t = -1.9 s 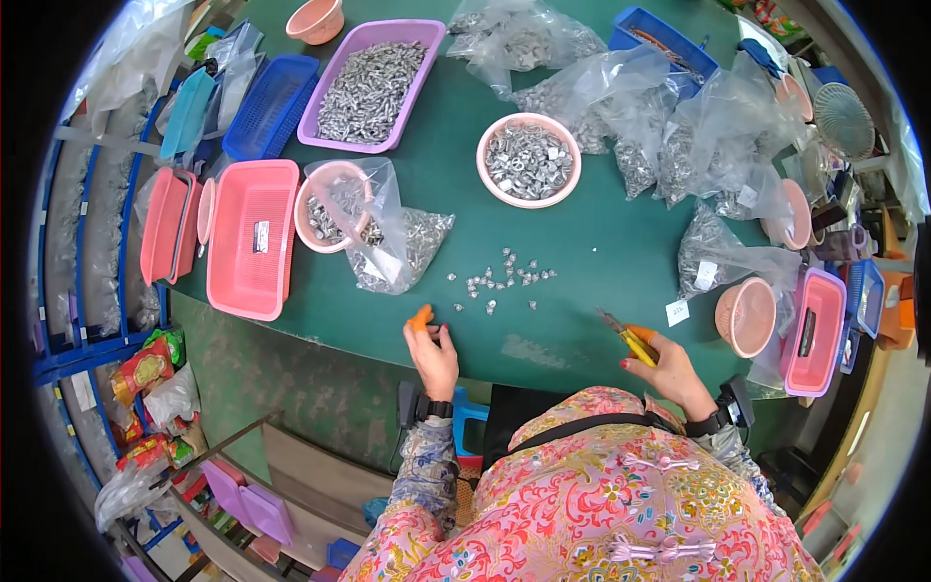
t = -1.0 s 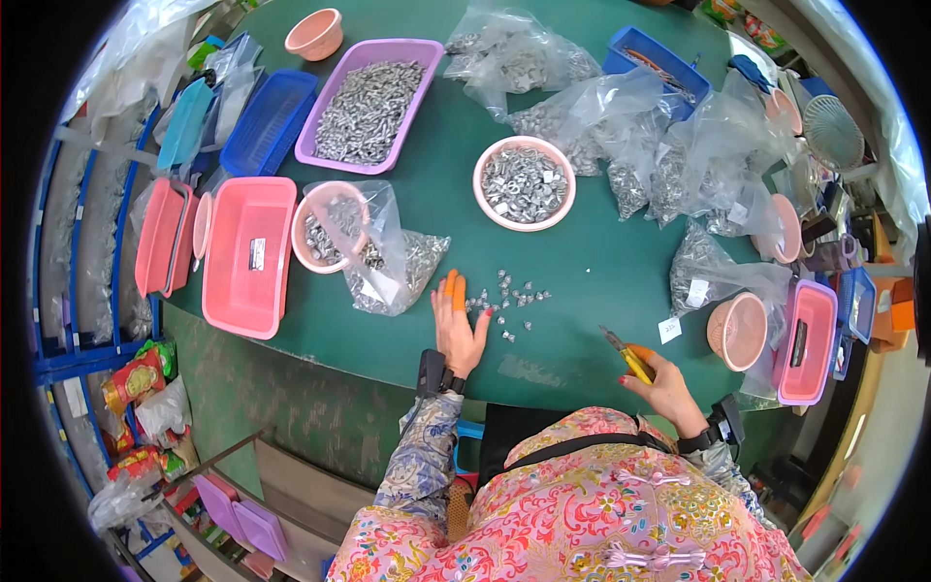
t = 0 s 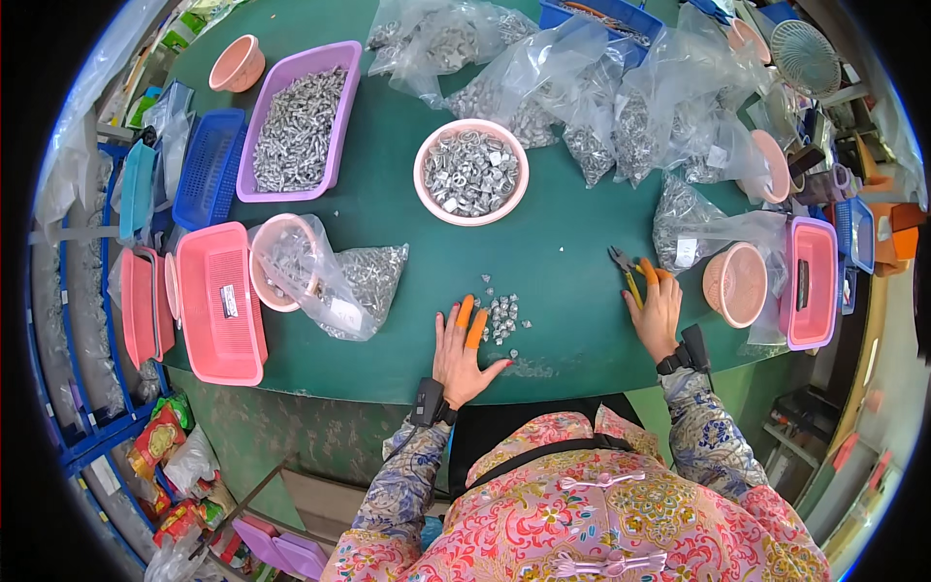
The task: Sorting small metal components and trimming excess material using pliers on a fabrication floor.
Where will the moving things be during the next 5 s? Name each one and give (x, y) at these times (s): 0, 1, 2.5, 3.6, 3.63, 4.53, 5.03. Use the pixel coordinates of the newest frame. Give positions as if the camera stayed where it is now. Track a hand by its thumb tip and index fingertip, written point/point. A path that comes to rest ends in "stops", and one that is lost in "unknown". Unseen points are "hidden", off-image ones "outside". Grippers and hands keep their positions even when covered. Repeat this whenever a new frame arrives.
yellow-handled pliers: (628, 274) (606, 294) stops
left hand: (505, 357)/(479, 309) (506, 360)/(495, 347) stops
right hand: (628, 295)/(646, 261) (553, 318)/(549, 300) (527, 317)/(527, 305) (526, 309)/(521, 298) (529, 309)/(524, 299) (546, 293)/(537, 293) (533, 293)/(520, 289)

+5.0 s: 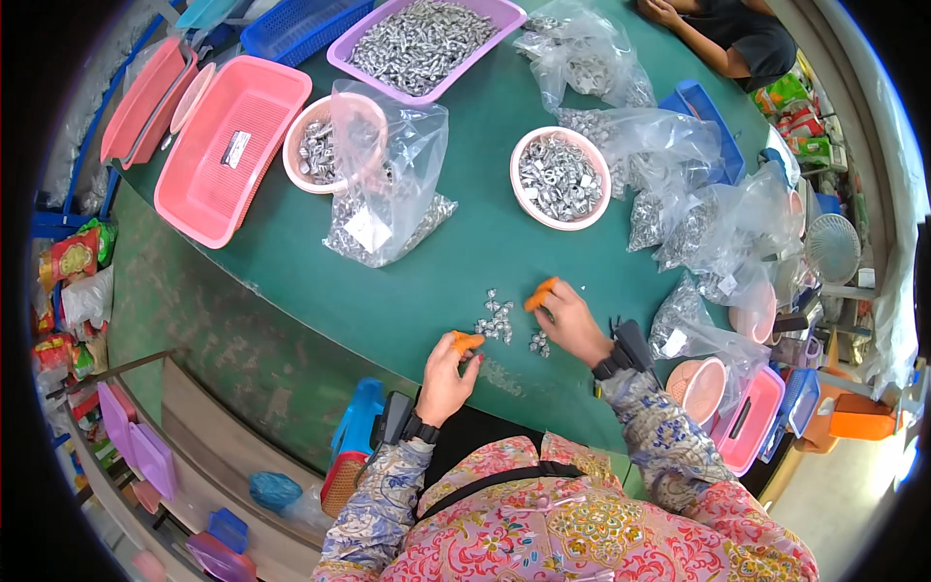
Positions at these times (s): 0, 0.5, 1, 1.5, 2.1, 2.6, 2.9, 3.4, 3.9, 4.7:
small pile of loose metal parts: (500, 322) (497, 320) (498, 326) (501, 329) (501, 329) (501, 329) (501, 329) (496, 325) (489, 327) (482, 328)
right hand: (538, 313)/(531, 303) (518, 316)/(515, 306) (501, 309)/(493, 294) (517, 311)/(507, 296) (550, 304)/(542, 293) (523, 319)/(520, 309) (546, 318)/(547, 302) (525, 335)/(531, 320) (513, 328)/(508, 317) (522, 332)/(523, 317)

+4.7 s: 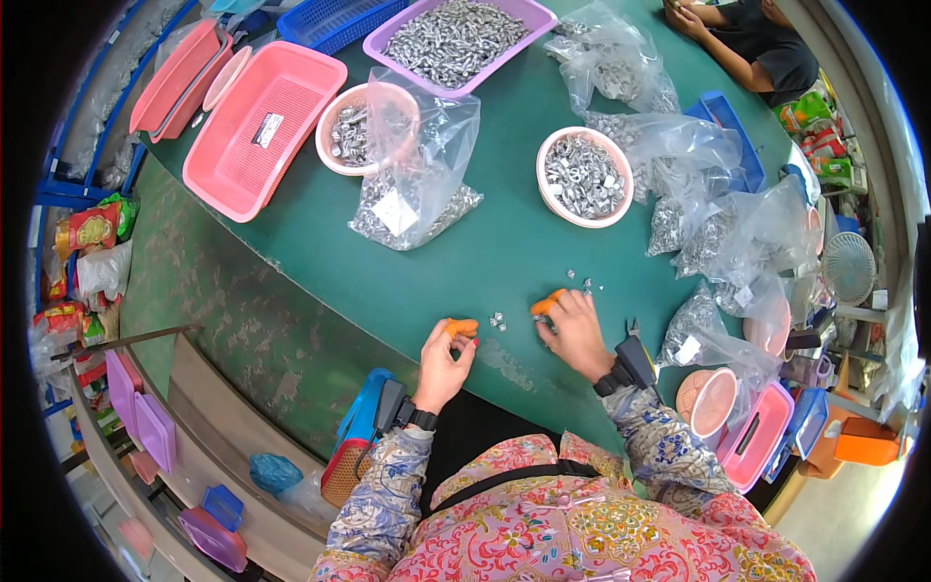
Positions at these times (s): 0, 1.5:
small pile of loose metal parts: (499, 320) (547, 334)
right hand: (538, 328)/(541, 312) (531, 355)/(540, 308)

